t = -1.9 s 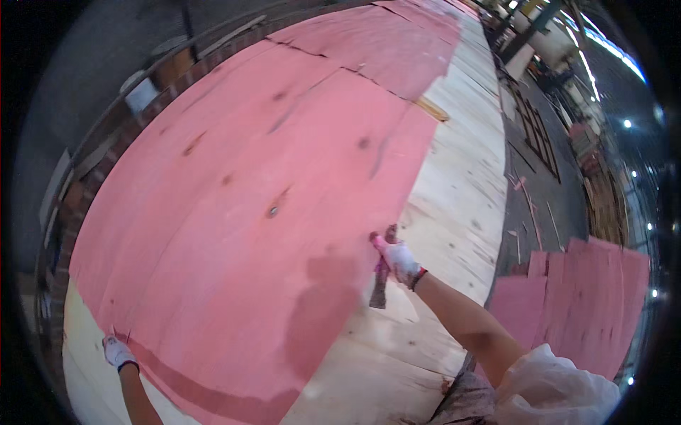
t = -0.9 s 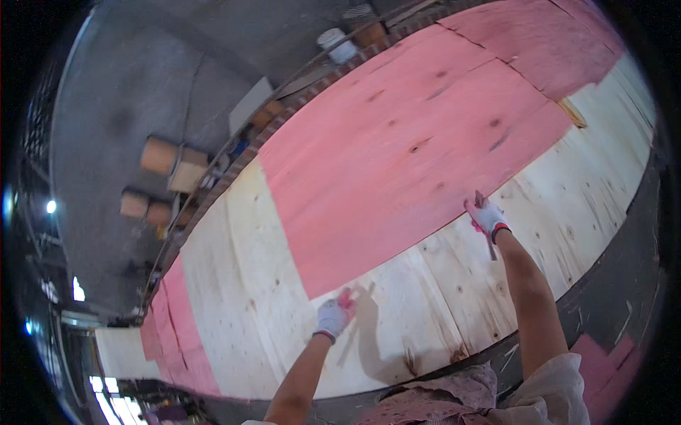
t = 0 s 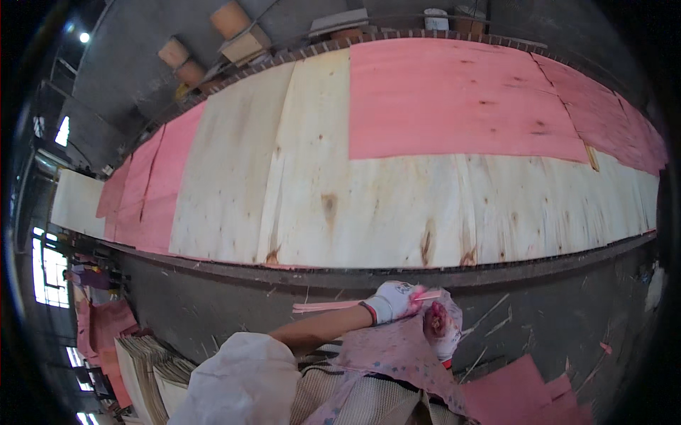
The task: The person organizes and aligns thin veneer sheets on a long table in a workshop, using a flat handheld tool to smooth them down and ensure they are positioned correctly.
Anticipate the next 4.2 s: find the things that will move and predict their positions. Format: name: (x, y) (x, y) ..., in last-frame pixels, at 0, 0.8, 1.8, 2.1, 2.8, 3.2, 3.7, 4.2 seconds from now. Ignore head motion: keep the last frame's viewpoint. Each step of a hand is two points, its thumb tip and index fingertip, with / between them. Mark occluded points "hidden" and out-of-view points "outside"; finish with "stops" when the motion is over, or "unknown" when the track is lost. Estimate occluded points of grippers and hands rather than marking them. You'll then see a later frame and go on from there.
flat metal hand tool: (437, 317) (414, 366) (299, 334) (252, 329) (200, 412) (209, 392) (220, 401) (213, 394)
narrow pink veneer strip: (362, 303) (332, 360) (215, 399) (217, 424) outside outside outside outside
left hand: (419, 304)/(414, 298) (377, 362)/(380, 349) (210, 394)/(210, 391) outside outside outside outside/(237, 424) (227, 423)/(235, 421)
right hand: (430, 315)/(436, 306) (407, 362)/(412, 355) (297, 339)/(298, 331) (252, 337)/(254, 330) (197, 414)/(204, 410) (209, 400)/(211, 392) (218, 404)/(220, 399) (210, 400)/(215, 396)

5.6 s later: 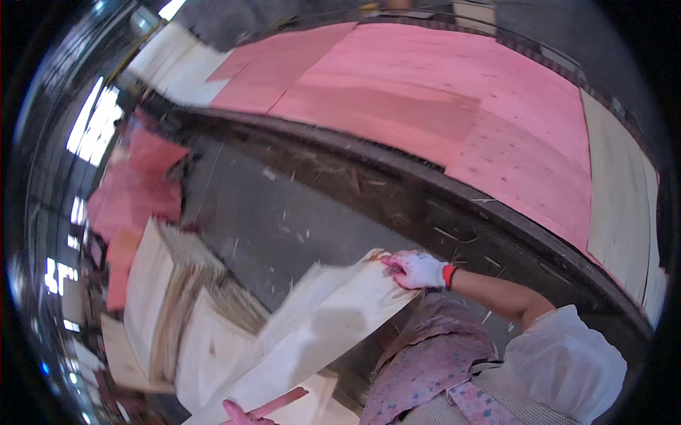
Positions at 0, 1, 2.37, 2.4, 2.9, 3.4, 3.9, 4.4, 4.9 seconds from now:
flat metal hand tool: (392, 266) (432, 244) (424, 214) (425, 212) (423, 182) (546, 192) (599, 246) (597, 266) (576, 265)
narrow pink veneer strip: (261, 411) (383, 162) (280, 181) (280, 181) (297, 181) (361, 192) (425, 163) (460, 168) (457, 179)
pale veneer sheet: (303, 340) (387, 99) (382, 118) (383, 118) (390, 114) (473, 106) (541, 115) (557, 126) (547, 136)
left hand: (230, 408)/(222, 404) (385, 172)/(386, 173) (289, 176)/(291, 180) (289, 177)/(291, 180) (301, 176)/(306, 181) (365, 173)/(373, 181) (433, 156)/(431, 161) (471, 165)/(466, 169) (470, 174)/(466, 177)
right hand: (397, 280)/(386, 260) (446, 220)/(435, 219) (410, 209)/(426, 213) (412, 210)/(428, 214) (414, 179)/(421, 186) (539, 183)/(538, 187) (601, 232)/(600, 234) (601, 253)/(602, 253) (586, 248)/(583, 251)

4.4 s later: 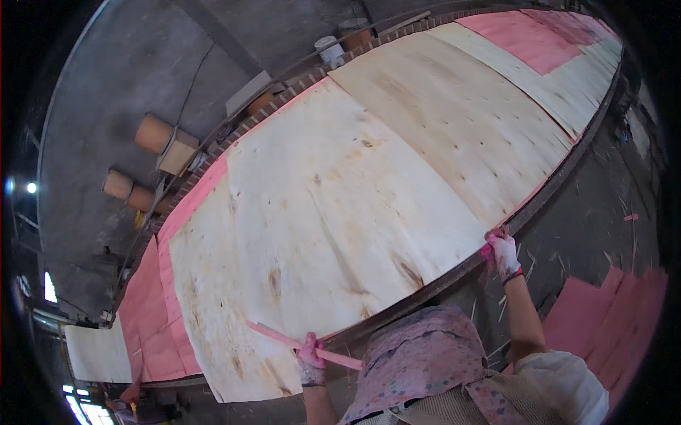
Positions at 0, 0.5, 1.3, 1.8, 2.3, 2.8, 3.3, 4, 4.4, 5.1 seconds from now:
flat metal hand tool: (494, 253) (475, 259) (466, 262) (426, 235) (339, 342) (290, 382) (295, 348) (317, 342) (331, 334) (250, 332)
narrow pink veneer strip: (304, 346) (314, 338) (313, 346) (312, 398) (317, 420) (270, 415) (247, 382) (224, 379) (234, 390) outside
pale veneer sheet: (335, 207) (340, 207) (342, 210) (320, 214) stops
pale veneer sheet with brown stains: (213, 297) (213, 297) (213, 297) (213, 297) (213, 297) (218, 315) (232, 289) (237, 278) (241, 279) (246, 281)
left hand: (309, 333)/(309, 339) (319, 324)/(319, 325) (312, 333)/(318, 333) (314, 388)/(318, 384) (309, 412)/(312, 408) (264, 407)/(269, 405) (228, 376)/(234, 371) (215, 369)/(225, 365) (231, 384)/(236, 383) outside
right hand: (488, 236)/(489, 236) (470, 237)/(471, 237) (467, 238)/(469, 241) (416, 236)/(418, 219) (339, 343)/(339, 339) (281, 380)/(290, 380) (283, 333)/(285, 333) (306, 326)/(309, 327) (319, 320)/(322, 321) (249, 332)/(246, 328)

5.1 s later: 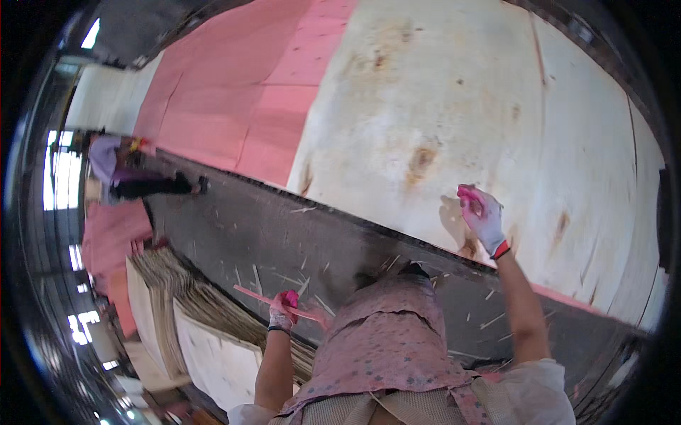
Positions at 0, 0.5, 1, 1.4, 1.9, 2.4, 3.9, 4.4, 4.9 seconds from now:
flat metal hand tool: (470, 204) (344, 247) (259, 271) (225, 300) (237, 307) (230, 333) (176, 284) hidden hidden
narrow pink veneer strip: (280, 305) (286, 347) (306, 370) (306, 383) (279, 352) (256, 369) hidden hidden hidden
pale veneer sheet with dark knots: (218, 367) (218, 367) (218, 367) (218, 367) (218, 380) (210, 384) (115, 302) hidden hidden
left hand: (279, 292)/(286, 292) (281, 340)/(284, 339) (299, 368)/(299, 364) (297, 383)/(300, 378) (273, 351)/(277, 350) (250, 365)/(253, 364) (155, 381)/(152, 382) unknown
right hand: (466, 201)/(465, 192) (336, 247)/(332, 239) (255, 274)/(254, 269) (227, 305)/(227, 302) (240, 312)/(240, 309) (231, 338)/(233, 332) (173, 279)/(167, 275) (179, 243)/(178, 237) (167, 204)/(172, 198)

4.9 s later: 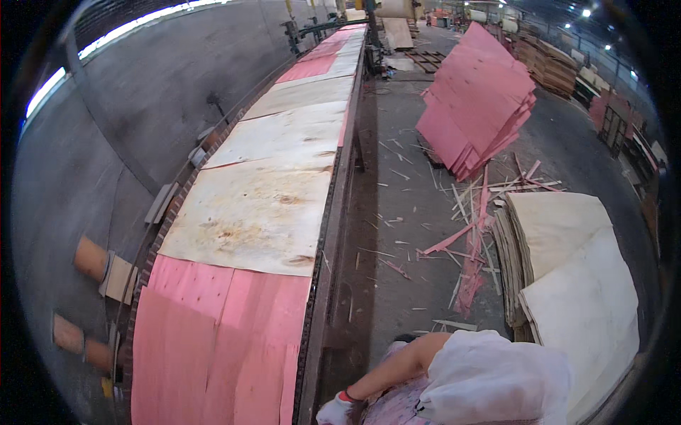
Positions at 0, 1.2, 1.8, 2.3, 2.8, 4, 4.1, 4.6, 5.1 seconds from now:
flat metal hand tool: hidden outside (300, 288) (339, 263) (325, 269) (291, 271) (266, 299) (308, 371) (326, 393)
pale veneer sheet with dark knots: hidden outside (222, 336) (236, 310) (231, 310) (220, 343) stops
pale veneer sheet with a split: hidden (220, 419) (177, 401) (177, 401) (177, 401) (177, 401) (177, 401) (177, 401) outside
left hand: outside outside outside outside (266, 424)/outside outside outside outside outside
right hand: outside outside (289, 286)/(285, 283) (323, 262)/(323, 262) (307, 265)/(308, 263) (285, 287)/(287, 285) (268, 302)/(267, 300) (311, 375)/(307, 371) (330, 406)/(324, 390)

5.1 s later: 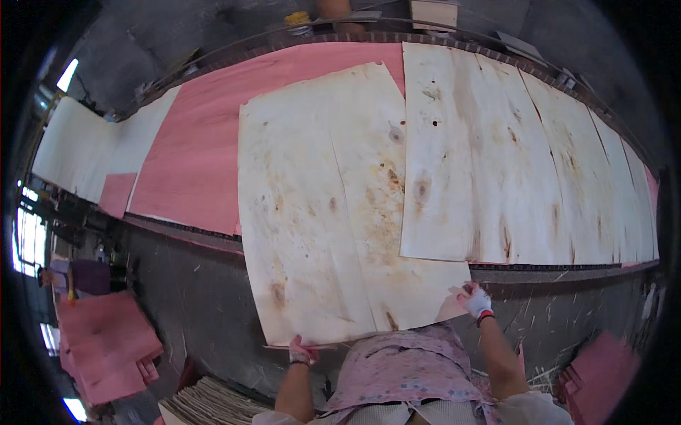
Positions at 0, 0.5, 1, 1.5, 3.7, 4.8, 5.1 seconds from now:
flat metal hand tool: (468, 291) (432, 291) (420, 258) (408, 245) (410, 277) (413, 324) (383, 288)
narrow pink veneer strip: (303, 347) (237, 327) (209, 274) (218, 256) (287, 216) (223, 261) (201, 254)
pale veneer sheet with a split: (335, 202) (290, 177) (356, 150) (322, 133) (486, 208) (410, 214) (338, 185)
left hand: (298, 337)/(305, 340) (233, 314)/(239, 315) (206, 258)/(211, 261) (219, 243)/(224, 249) (296, 207)/(302, 209) (235, 259)/(233, 256) (208, 244)/(205, 247)
right hand: (457, 297)/(468, 286) (423, 299)/(425, 290) (405, 255)/(413, 258) (395, 239)/(402, 239) (422, 273)/(419, 274) (438, 310)/(432, 300) (396, 273)/(391, 272)

